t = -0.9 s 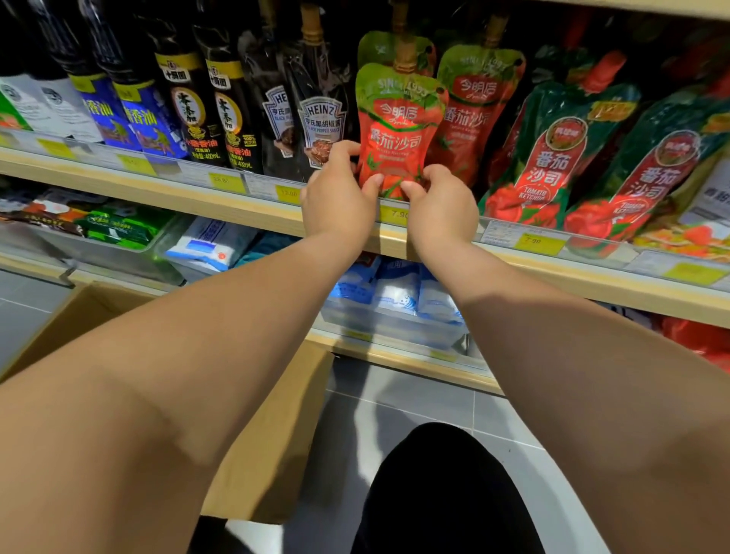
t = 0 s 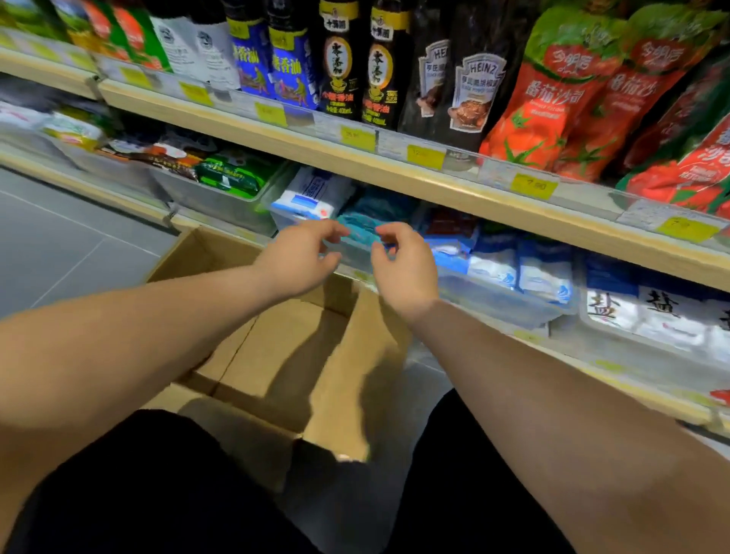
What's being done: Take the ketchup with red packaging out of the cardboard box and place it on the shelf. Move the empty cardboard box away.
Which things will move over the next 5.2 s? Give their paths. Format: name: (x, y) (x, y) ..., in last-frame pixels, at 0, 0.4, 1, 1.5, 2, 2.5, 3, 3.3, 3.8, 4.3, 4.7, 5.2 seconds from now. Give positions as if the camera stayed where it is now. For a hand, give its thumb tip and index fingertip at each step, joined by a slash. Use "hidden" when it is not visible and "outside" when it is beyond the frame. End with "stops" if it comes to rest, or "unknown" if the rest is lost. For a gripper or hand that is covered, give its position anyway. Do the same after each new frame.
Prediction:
red ketchup pouch with green top: hidden (186, 329) (204, 322) (214, 339) (247, 303) (356, 250) (581, 163) (666, 128) (660, 119) (650, 111) (642, 114) hidden
left hand: (339, 253)/(346, 231) (212, 305)/(216, 292) (205, 336)/(201, 317) (214, 342)/(215, 346) (245, 314)/(249, 306) (354, 273)/(354, 254) (556, 190)/(547, 148) (633, 141)/(620, 140) (627, 141)/(601, 126) (578, 170)/(574, 143) (379, 264)/(368, 238) (243, 387)/(190, 394)
right hand: (376, 244)/(375, 231) (236, 305)/(236, 302) (191, 357)/(192, 351) (203, 371)/(215, 357) (245, 346)/(269, 321) (358, 310)/(359, 274) (566, 220)/(566, 185) (645, 171)/(650, 130) (643, 164)/(649, 168) (622, 179)/(649, 161) (447, 261)/(444, 243) (338, 310)/(345, 270)

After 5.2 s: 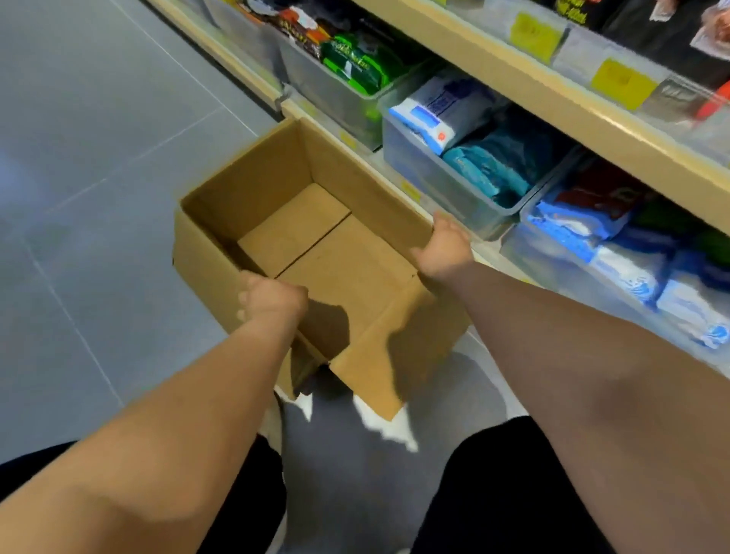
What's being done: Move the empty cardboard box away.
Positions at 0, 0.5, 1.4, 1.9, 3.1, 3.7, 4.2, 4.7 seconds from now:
open cardboard box: (325, 263) (312, 262) outside outside outside outside outside outside
left hand: (297, 288)/(249, 274) (251, 288)/(227, 275) unknown
right hand: (415, 249)/(438, 209) (417, 231)/(419, 226) unknown

